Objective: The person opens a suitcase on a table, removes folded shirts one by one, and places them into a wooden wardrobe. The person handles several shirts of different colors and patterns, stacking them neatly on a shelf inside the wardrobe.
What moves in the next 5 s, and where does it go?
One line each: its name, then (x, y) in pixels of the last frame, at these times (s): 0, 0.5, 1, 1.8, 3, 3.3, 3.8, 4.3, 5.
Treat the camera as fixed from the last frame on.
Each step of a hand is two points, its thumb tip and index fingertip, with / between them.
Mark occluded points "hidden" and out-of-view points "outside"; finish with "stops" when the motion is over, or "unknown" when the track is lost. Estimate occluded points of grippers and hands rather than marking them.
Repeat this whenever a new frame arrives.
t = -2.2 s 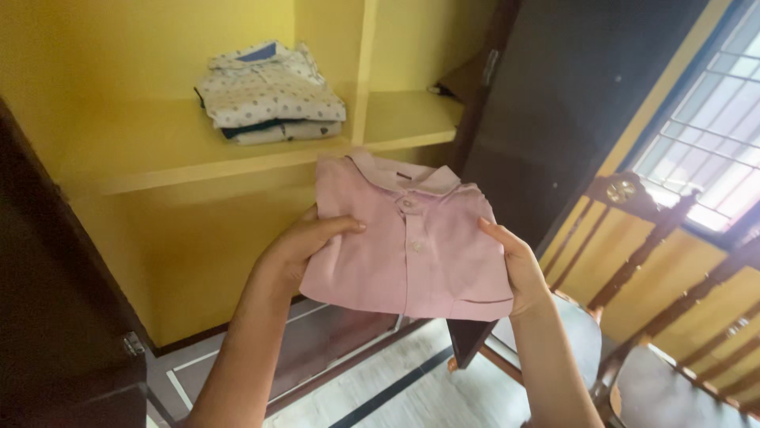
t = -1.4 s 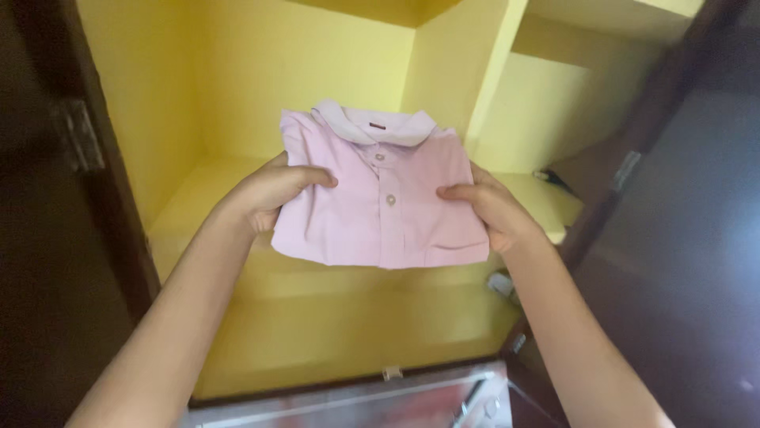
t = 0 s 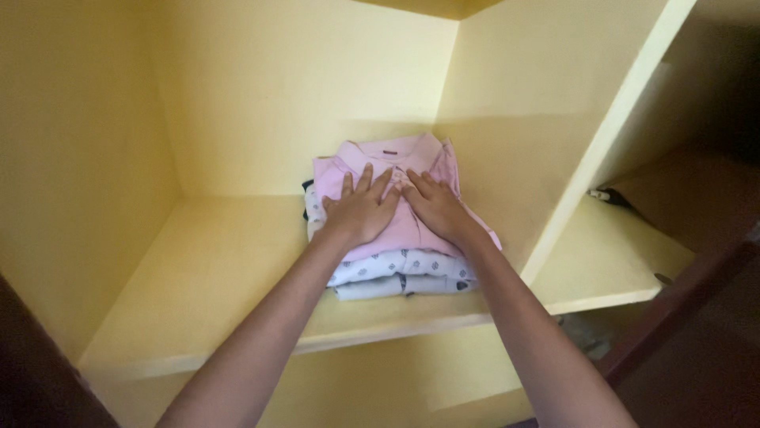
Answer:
left hand: (401, 191)/(391, 168) (433, 229)/(405, 182) (547, 384)/(515, 294) unknown
right hand: (406, 190)/(404, 174) (492, 269)/(504, 214) outside/(721, 367) unknown

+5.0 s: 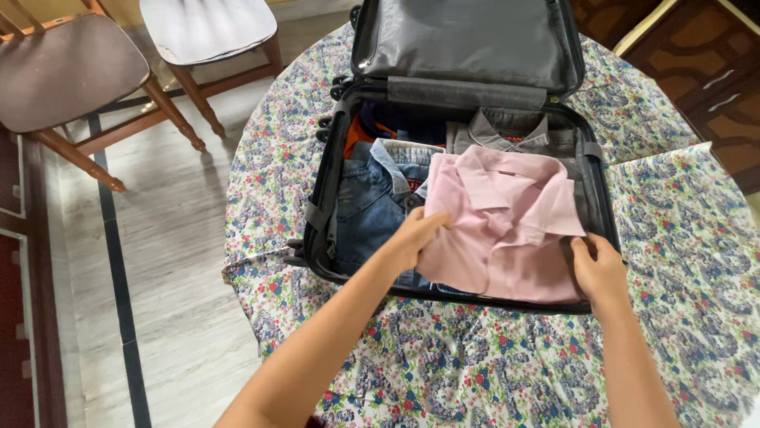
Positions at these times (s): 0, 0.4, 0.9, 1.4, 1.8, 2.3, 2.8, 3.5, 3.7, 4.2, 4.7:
folded pink shirt: (501, 224) (478, 228) (459, 218) (330, 170) (30, 136) outside outside outside hidden hidden hidden
left hand: (449, 223)/(443, 217) (417, 231)/(424, 206) (407, 210)/(412, 184) (261, 170)/(267, 131) outside outside outside unknown
right hand: (578, 240)/(585, 237) (546, 229)/(526, 232) (507, 211)/(495, 214) (400, 143)/(387, 141) (156, 73)/(157, 57) outside outside outside unknown

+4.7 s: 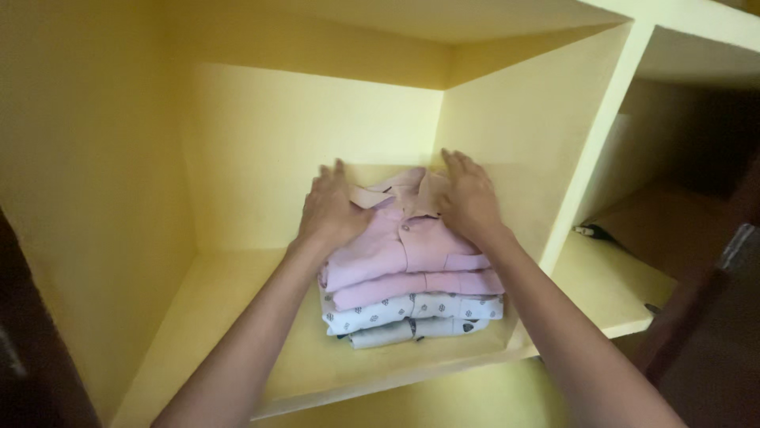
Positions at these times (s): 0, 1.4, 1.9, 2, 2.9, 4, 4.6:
folded pink shirt: (406, 226) (453, 283) (453, 283) (453, 283) hidden hidden hidden
left hand: (371, 210)/(336, 164) (542, 370)/(485, 289) outside outside unknown
right hand: (443, 195)/(449, 151) (637, 414)/(661, 325) outside outside unknown

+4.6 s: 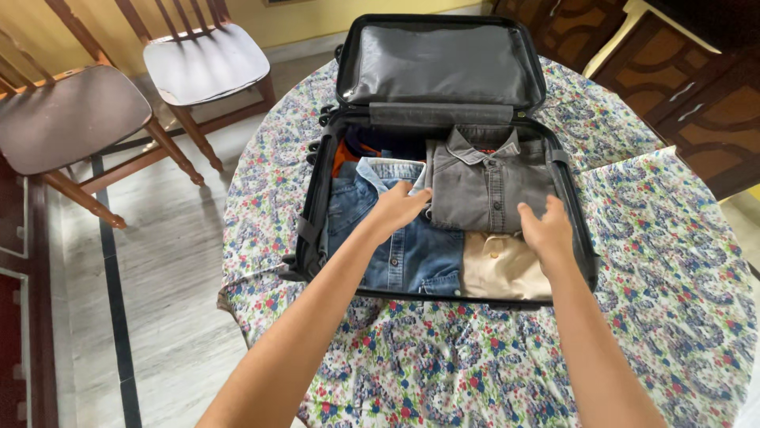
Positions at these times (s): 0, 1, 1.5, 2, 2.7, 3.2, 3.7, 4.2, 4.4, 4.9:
folded gray shirt: (490, 182) (478, 155) (486, 165) (503, 177) (447, 238) (202, 257) outside outside outside outside
left hand: (430, 189)/(410, 191) (467, 192)/(449, 197) (442, 195)/(433, 204) (461, 200)/(458, 191) (380, 237)/(363, 210) (152, 267)/(142, 236) outside outside outside outside
right hand: (522, 206)/(552, 198) (492, 206)/(467, 241) (524, 208)/(513, 205) (552, 219)/(532, 210) (486, 208)/(474, 197) (294, 185)/(280, 162) (3, 193)/outside outside outside outside

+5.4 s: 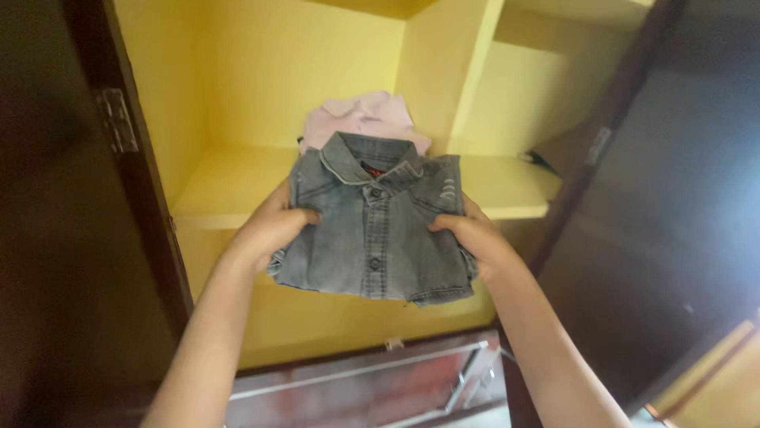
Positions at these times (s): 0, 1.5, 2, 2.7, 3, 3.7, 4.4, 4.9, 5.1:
folded gray shirt: (374, 224) (248, 144) (243, 147) (243, 147) (243, 147) hidden hidden hidden hidden
left hand: (319, 217)/(314, 169) (261, 195)/(258, 160) (247, 192)/(249, 159) (337, 186)/(320, 130) (393, 205)/(377, 145) (589, 323)/(585, 238) outside outside unknown
right hand: (435, 224)/(431, 192) (262, 195)/(266, 160) (266, 189)/(267, 158) (371, 191)/(385, 152) (432, 212)/(450, 171) (611, 345)/(679, 310) outside unknown

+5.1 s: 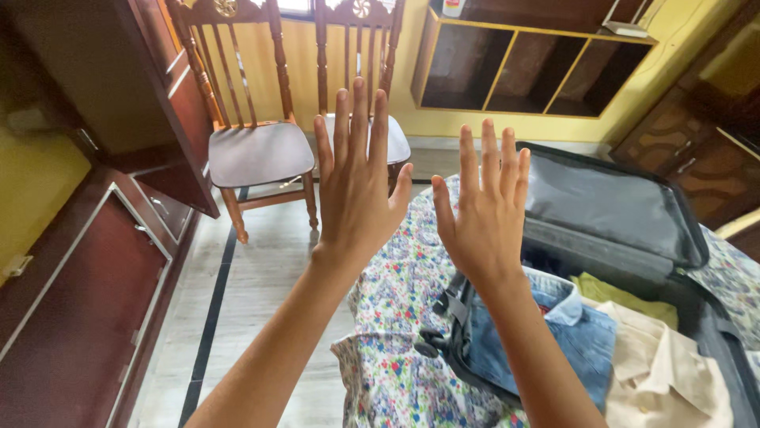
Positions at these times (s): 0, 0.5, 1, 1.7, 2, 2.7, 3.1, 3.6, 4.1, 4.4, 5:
folded blue denim shirt: (558, 339) (558, 339) (558, 339) (533, 367) (539, 360) (556, 369) (534, 352) (388, 279) (245, 240) (168, 216) (18, 195)
left hand: (409, 166)/(377, 90) (564, 284)/(559, 207) (628, 361)/(645, 296) (493, 374)/(482, 346) (498, 365)/(478, 367) (487, 325)/(497, 347) (447, 328)/(459, 327) (293, 314)/(314, 293) (106, 299)/(139, 272) outside/(21, 250) outside
right hand: (435, 178)/(468, 127) (592, 314)/(647, 272) (679, 403)/(730, 378) (570, 427)/outside (581, 408)/(575, 409) (620, 427)/outside (641, 396)/(624, 386) (497, 275)/(477, 273) (311, 228)/(300, 229) (220, 199)/(209, 201) (62, 154)/(60, 159)

